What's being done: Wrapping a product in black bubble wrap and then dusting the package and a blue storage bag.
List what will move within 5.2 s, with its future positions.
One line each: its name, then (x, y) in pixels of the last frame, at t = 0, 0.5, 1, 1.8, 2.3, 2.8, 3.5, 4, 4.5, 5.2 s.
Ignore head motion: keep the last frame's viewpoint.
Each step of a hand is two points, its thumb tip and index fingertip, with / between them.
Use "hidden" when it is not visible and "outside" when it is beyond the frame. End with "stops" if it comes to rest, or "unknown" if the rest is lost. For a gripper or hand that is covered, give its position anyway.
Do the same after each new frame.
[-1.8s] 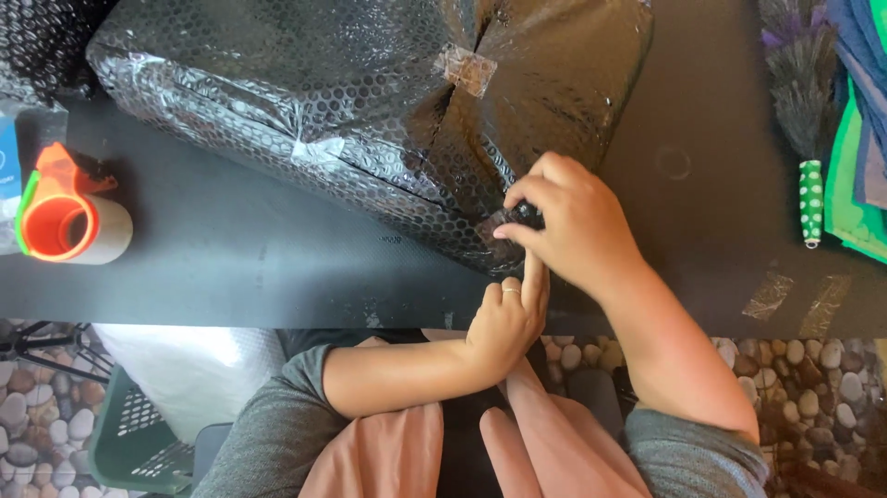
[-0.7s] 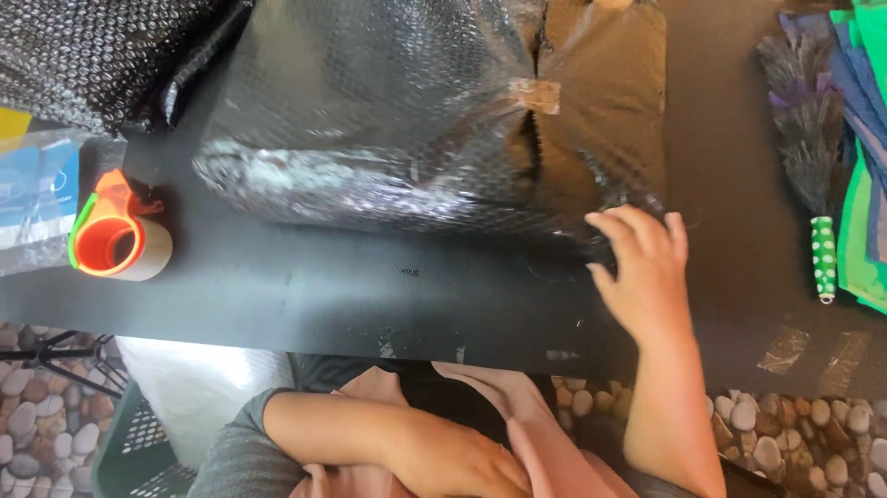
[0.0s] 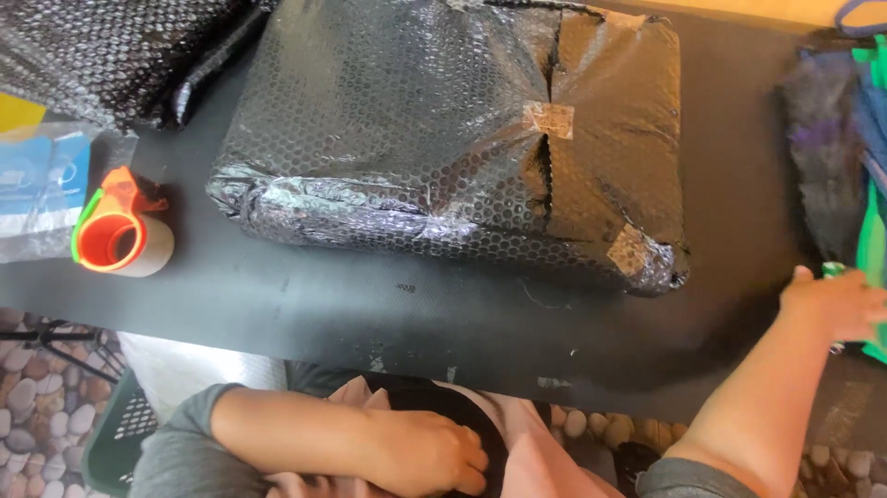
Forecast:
black bubble-wrapped package: (460, 136) (460, 136) (460, 136) (460, 136) (460, 136) (460, 136) (460, 136) (460, 136) (440, 138) (428, 116)
feather duster with green handle: (829, 187) (671, 83) (474, 26) (378, 183) (473, 118) (544, 85) (503, 209) (575, 139) (710, 77) (658, 84)
left hand: (457, 492)/(458, 492) (460, 484)/(462, 485) (382, 459)/(390, 466) (448, 405)/(449, 402) (431, 439)/(430, 424) (463, 420)/(477, 420) (447, 379)/(455, 391) (205, 142)/(203, 113) (175, 161)/(223, 153) (178, 150)/(214, 144)
right hand: (800, 272)/(851, 281) (683, 217)/(701, 151) (559, 99)/(559, 72) (543, 164)/(523, 146) (648, 150)/(635, 120) (693, 189)/(702, 164) (674, 215)/(678, 194) (737, 216)/(739, 198) (792, 200)/(798, 191) (757, 193)/(759, 185)

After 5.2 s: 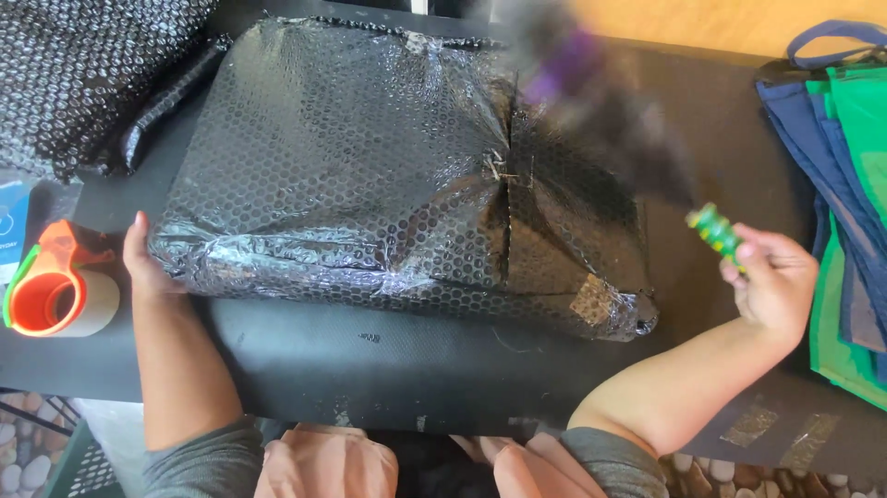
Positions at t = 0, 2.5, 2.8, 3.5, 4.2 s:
feather duster with green handle: (638, 138) hidden (302, 70) (49, 223) (162, 248)
left hand: (142, 216)/(183, 204) (133, 197)/(194, 165) (103, 211)/(156, 170) (91, 217)/(137, 175) (97, 218)/(146, 174)

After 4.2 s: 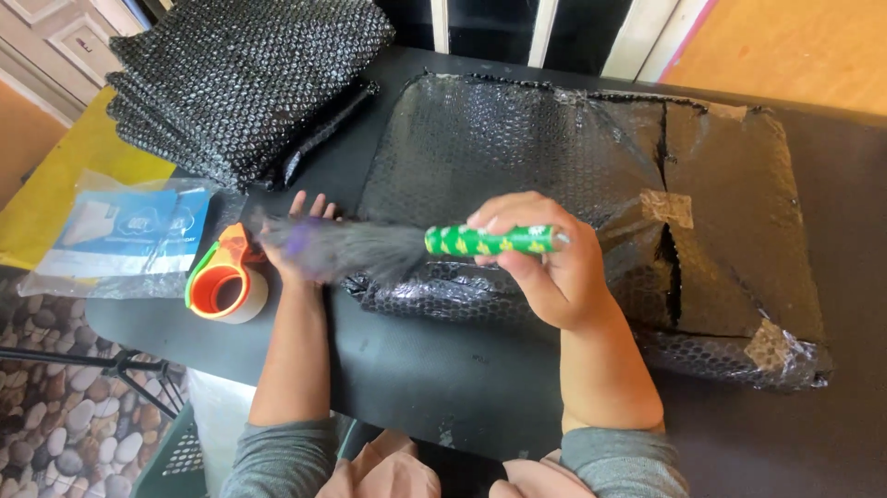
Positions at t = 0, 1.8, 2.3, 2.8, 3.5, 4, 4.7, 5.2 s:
black bubble-wrapped package: (589, 214) (566, 208) (561, 210) (570, 214) (570, 207) (581, 213) (582, 213) (573, 212)
feather duster with green handle: (395, 246) outside (836, 209) outside (834, 358) (658, 359) (665, 378) outside
left hand: (261, 224)/(299, 192) (315, 228)/(362, 211) (314, 230)/(360, 211) (314, 225)/(360, 209) (326, 227)/(366, 208) (324, 228)/(360, 210) (329, 229)/(363, 212) (328, 223)/(355, 205)
right hand: (507, 253)/(492, 232) outside outside outside outside/(852, 483) (788, 424)/(780, 408) (790, 428)/(779, 409) (883, 451)/(798, 386)

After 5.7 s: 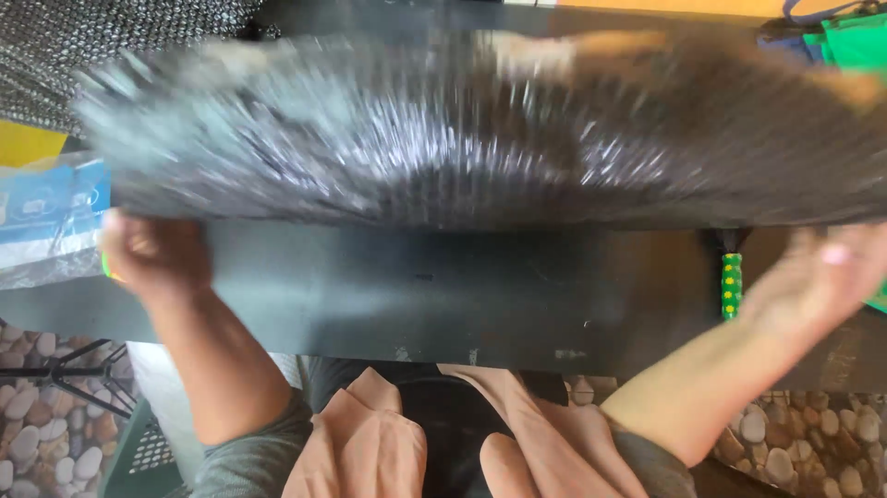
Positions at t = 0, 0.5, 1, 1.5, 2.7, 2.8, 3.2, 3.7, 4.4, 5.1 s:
black bubble-wrapped package: (485, 131) (483, 95) (456, 137) (471, 92) stops
feather duster with green handle: (730, 249) (730, 249) (711, 183) (700, 68) outside (388, 9) outside (628, 10) (544, 57) (637, 128)
left hand: (104, 210)/(141, 190) (267, 148)/(249, 133) (262, 161)/(263, 164) (219, 137)/(217, 148) (230, 138)/(253, 126) (228, 147)/(250, 127) (245, 164)/(222, 145) (225, 140)/(246, 129) (212, 132)/(243, 118) (213, 131)/(243, 116)
right hand: (836, 227)/(886, 202) (646, 190)/(679, 160) (719, 237)/(743, 228) (700, 230)/(755, 196) (578, 95)/(584, 75) (562, 122)/(560, 108) (588, 106)/(592, 87) (728, 147)/(740, 130) (679, 147)/(689, 146) (816, 152)/(803, 166)

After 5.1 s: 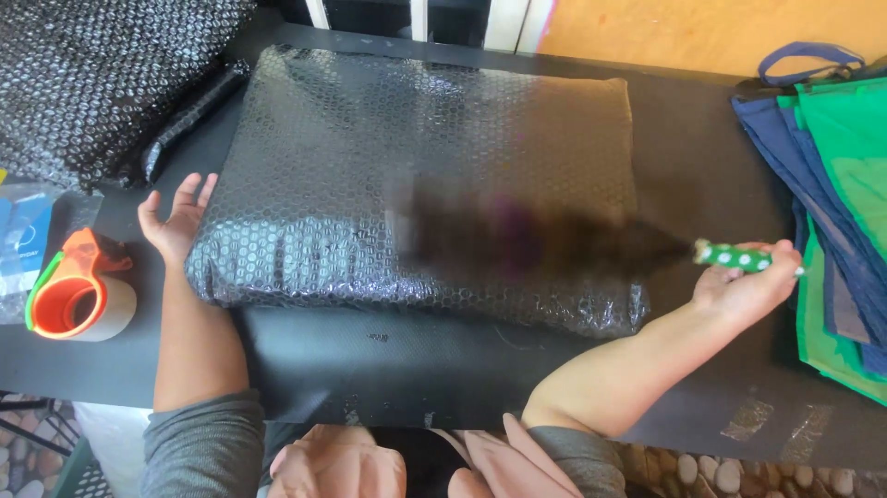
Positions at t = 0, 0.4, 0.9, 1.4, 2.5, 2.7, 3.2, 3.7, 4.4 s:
feather duster with green handle: (596, 242) (701, 154) (684, 161) (604, 266) (562, 71) (437, 62) (503, 74) (542, 84) (241, 135)
left hand: (159, 195)/(196, 177) (162, 195)/(199, 176) (161, 193)/(199, 175) (165, 192)/(208, 160) (190, 180)/(247, 159) (187, 180)/(245, 159) (166, 187)/(219, 163) (162, 189)/(214, 162) (106, 213)/(145, 174)
right hand: (785, 251)/(773, 263) (820, 273)/(787, 267) (807, 274)/(787, 266) (772, 252)/(753, 261) (579, 110)/(597, 102) (525, 106)/(544, 93) (543, 116)/(556, 105) (547, 112)/(555, 105) (300, 235)/(300, 207)

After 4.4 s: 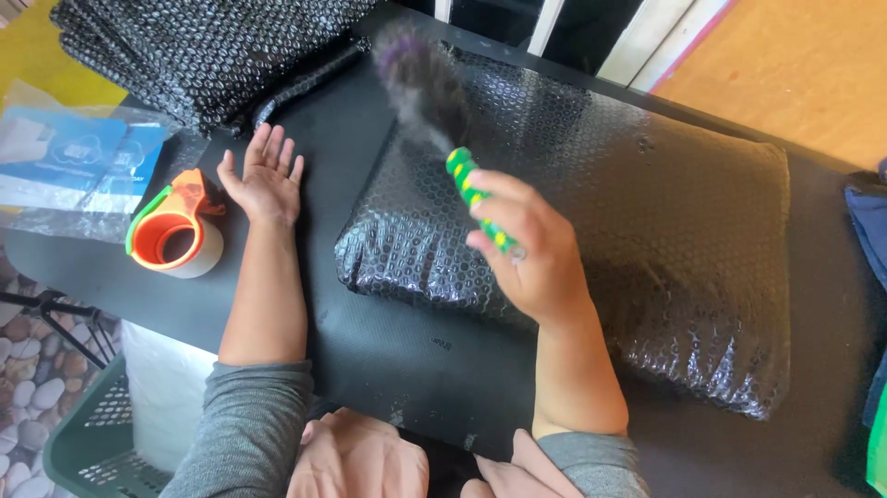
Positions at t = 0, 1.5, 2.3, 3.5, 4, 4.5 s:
feather duster with green handle: (443, 125) (879, 146) (879, 311) hidden (539, 355) (808, 443)
left hand: (227, 154)/(266, 124) (322, 158)/(359, 132) (315, 156)/(357, 140) (307, 153)/(346, 142) (308, 158)/(348, 151) (316, 163)/(355, 158)
right hand: (467, 235)/(474, 207) (883, 288)/outside outside unknown

